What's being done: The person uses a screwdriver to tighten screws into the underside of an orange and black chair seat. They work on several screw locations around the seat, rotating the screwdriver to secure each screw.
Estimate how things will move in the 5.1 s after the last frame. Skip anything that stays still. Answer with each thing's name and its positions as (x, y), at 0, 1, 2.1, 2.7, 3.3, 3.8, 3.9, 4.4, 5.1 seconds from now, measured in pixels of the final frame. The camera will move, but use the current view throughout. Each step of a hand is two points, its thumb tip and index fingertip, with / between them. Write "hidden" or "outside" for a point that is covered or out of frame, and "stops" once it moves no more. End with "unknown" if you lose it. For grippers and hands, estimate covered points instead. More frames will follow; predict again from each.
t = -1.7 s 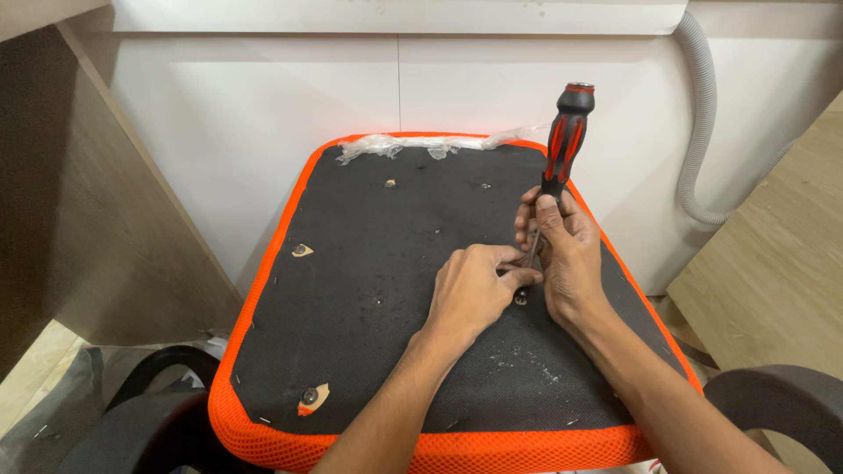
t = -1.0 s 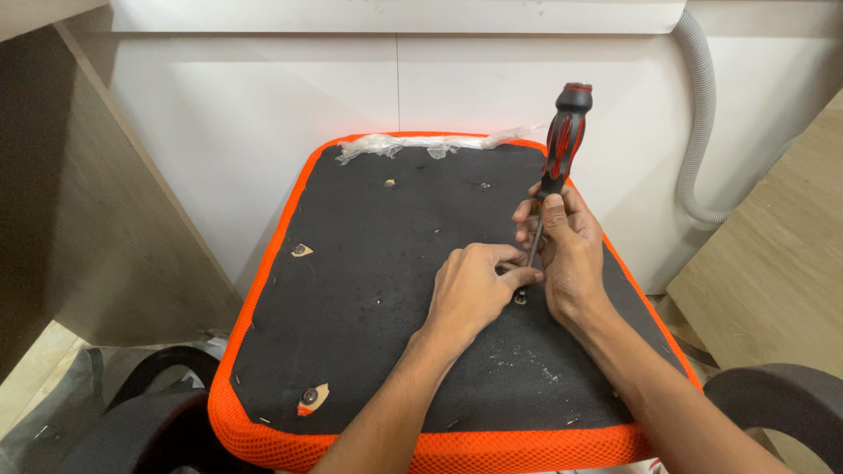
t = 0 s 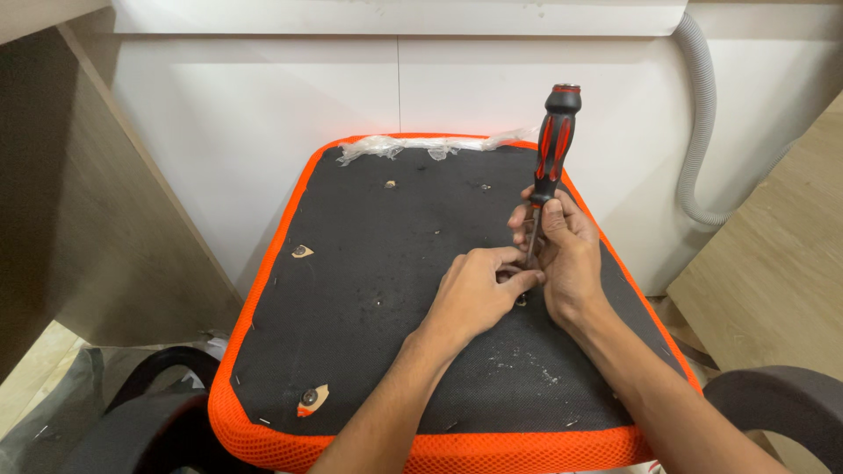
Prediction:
red and black screwdriver: (545, 186) (549, 185) (485, 213) (495, 242) (495, 240) (497, 241) (497, 241) stops
left hand: (538, 278)/(531, 272) (534, 280)/(527, 275) (479, 244)/(481, 260) (488, 265)/(482, 274) (487, 264)/(480, 273) (485, 263)/(480, 272) (485, 263)/(480, 272) (486, 263)/(480, 274) (489, 262)/(482, 279)
right hand: (550, 196)/(527, 197) (550, 193)/(527, 196) (493, 235)/(499, 211) (505, 294)/(502, 283) (510, 297)/(503, 271) (519, 297)/(506, 279) (514, 299)/(505, 279) (570, 255)/(560, 250) (591, 293)/(595, 293)

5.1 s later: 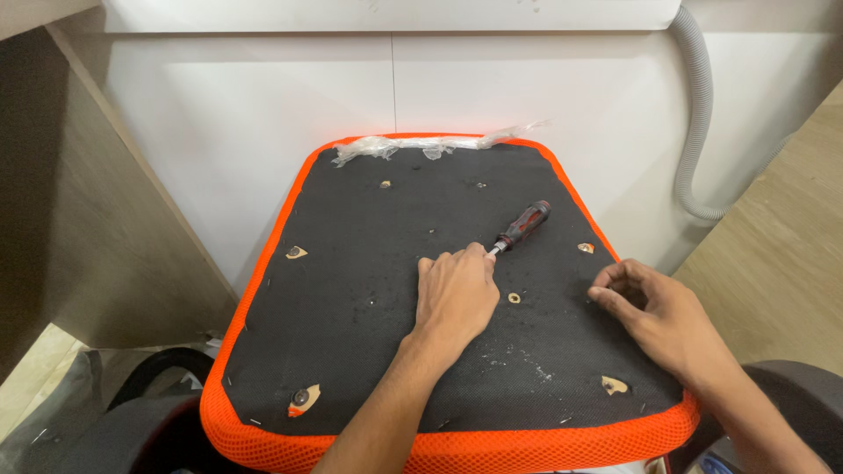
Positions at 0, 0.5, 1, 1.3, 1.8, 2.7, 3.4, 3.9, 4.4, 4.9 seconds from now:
red and black screwdriver: (506, 241) (337, 205) (256, 240) (260, 230) (268, 217) (578, 262) (597, 283) stops
dark metal screw: hidden hidden hidden hidden hidden (624, 346) (620, 365) stops
left hand: (491, 259)/(485, 276) (362, 240)/(333, 247) (276, 273)/(262, 289) (270, 261)/(256, 271) (276, 235)/(267, 261) (567, 285)/(560, 308) (581, 304)/(570, 331) stops
right hand: (596, 290)/(600, 290) (646, 290)/(641, 298) (644, 288)/(646, 306) (638, 286)/(656, 301) (659, 281)/(645, 282) (616, 364)/(621, 342) (633, 377)/(622, 358) (626, 374)/(612, 358) (615, 385)/(629, 361) (618, 390)/(628, 366)

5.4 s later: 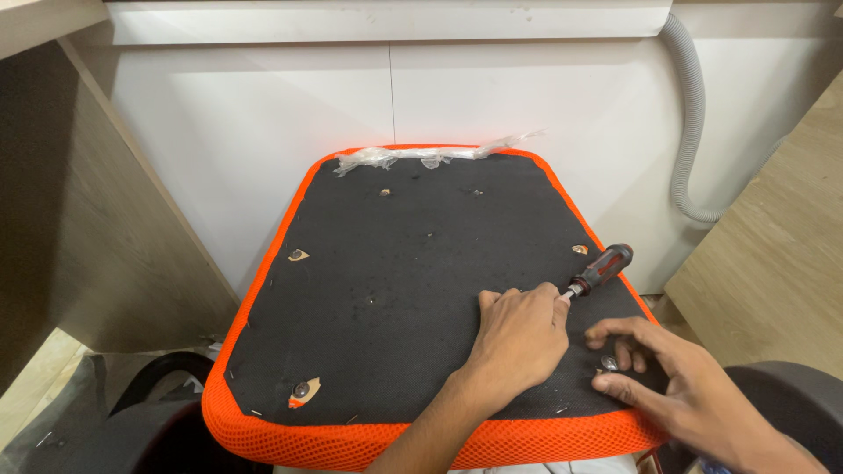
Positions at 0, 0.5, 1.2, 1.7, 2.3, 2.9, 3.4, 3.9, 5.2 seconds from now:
red and black screwdriver: (581, 283) (580, 283) (581, 284) (582, 284) (581, 285) (582, 286) (583, 287) (627, 276) (725, 273)
left hand: (568, 300)/(558, 327) (566, 302)/(558, 329) (566, 303)/(557, 328) (565, 303)/(557, 332) (565, 304)/(556, 331) (565, 304)/(557, 331) (565, 304)/(556, 330) (601, 320)/(586, 323) (642, 391)/(607, 362)
right hand: (603, 388)/(603, 355) (609, 379)/(606, 358) (609, 378)/(602, 352) (605, 370)/(602, 359) (604, 381)/(601, 362) (610, 372)/(607, 364) (604, 374)/(603, 362) (624, 317)/(608, 314) (675, 307)/(664, 288)

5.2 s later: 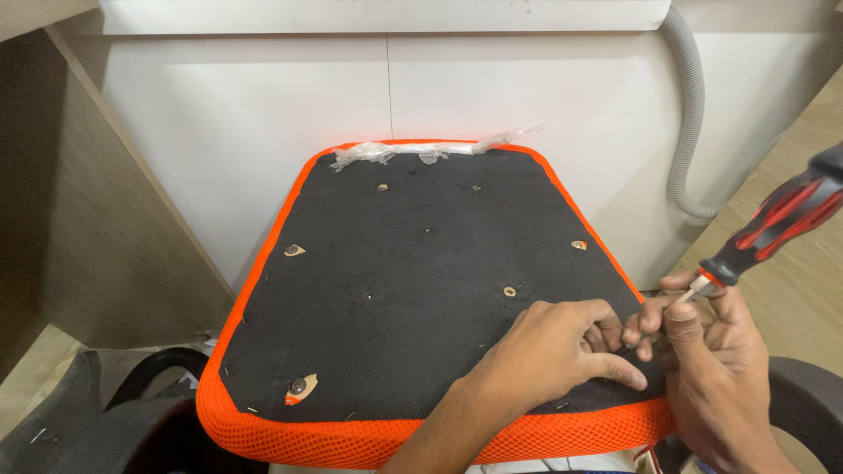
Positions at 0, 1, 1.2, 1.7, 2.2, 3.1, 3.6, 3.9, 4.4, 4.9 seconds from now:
red and black screwdriver: (723, 267) (680, 262) (679, 265) (689, 258) (685, 262) (680, 259) (665, 263) (661, 258) (667, 263) (676, 261)
left hand: (641, 386)/(606, 357) (626, 365)/(605, 358) (626, 364)/(617, 347) (622, 357)/(609, 349) (621, 353)/(617, 346) (621, 343)/(628, 341) (621, 353)/(623, 344) (616, 358)/(611, 356) stops
right hand: (674, 302)/(663, 283) (640, 323)/(624, 318) (644, 323)/(626, 317) (649, 319)/(626, 307) (641, 320)/(637, 313) (645, 319)/(627, 310) (633, 329)/(622, 321) (628, 322)/(627, 319) (626, 324)/(633, 324) (636, 323)/(639, 318)

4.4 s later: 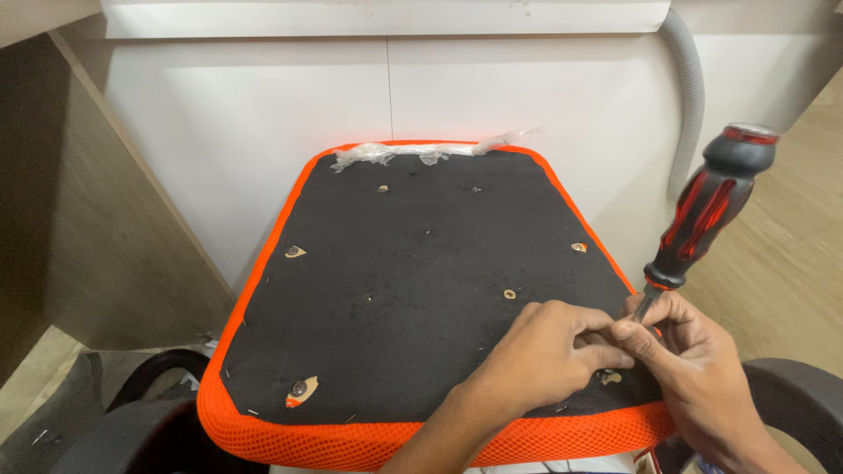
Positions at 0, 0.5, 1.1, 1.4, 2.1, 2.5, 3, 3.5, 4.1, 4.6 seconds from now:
red and black screwdriver: (669, 267) (678, 265) (660, 273) (678, 268) (668, 272) (679, 271) (665, 270) (650, 268) (668, 274) (674, 269)
left hand: (621, 360)/(618, 354) (617, 361)/(614, 357) (631, 351)/(634, 350) (624, 361)/(615, 354) (629, 360)/(627, 358) (628, 356)/(628, 356) (628, 351)/(634, 352) (633, 353)/(631, 357) stops

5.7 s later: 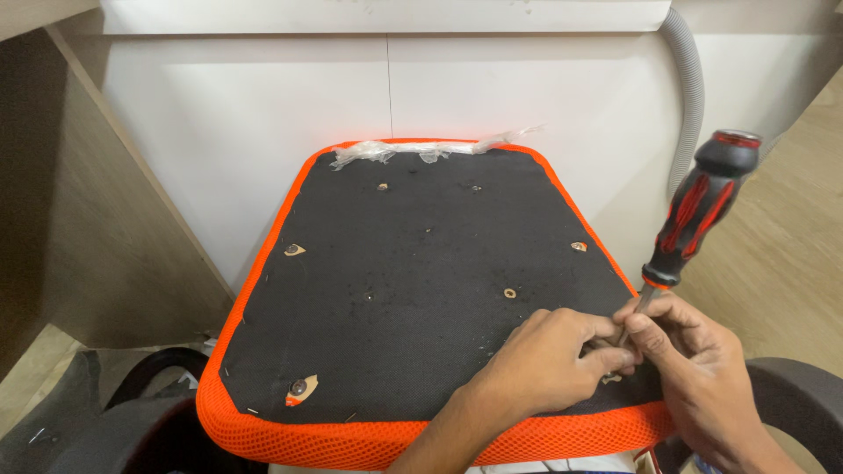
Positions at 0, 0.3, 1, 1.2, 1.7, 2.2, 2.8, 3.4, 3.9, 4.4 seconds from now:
red and black screwdriver: (665, 266) (663, 270) (676, 279) (682, 279) (675, 283) (682, 276) (681, 283) (666, 281) (677, 280) (678, 282)
left hand: (633, 356)/(635, 355) (630, 355)/(631, 356) (627, 362)/(621, 360) (637, 363)/(633, 357) (636, 365)/(633, 361) (632, 362)/(626, 355) (626, 364)/(624, 354) (627, 364)/(615, 366) (639, 364)/(625, 351) (628, 360)/(613, 359)

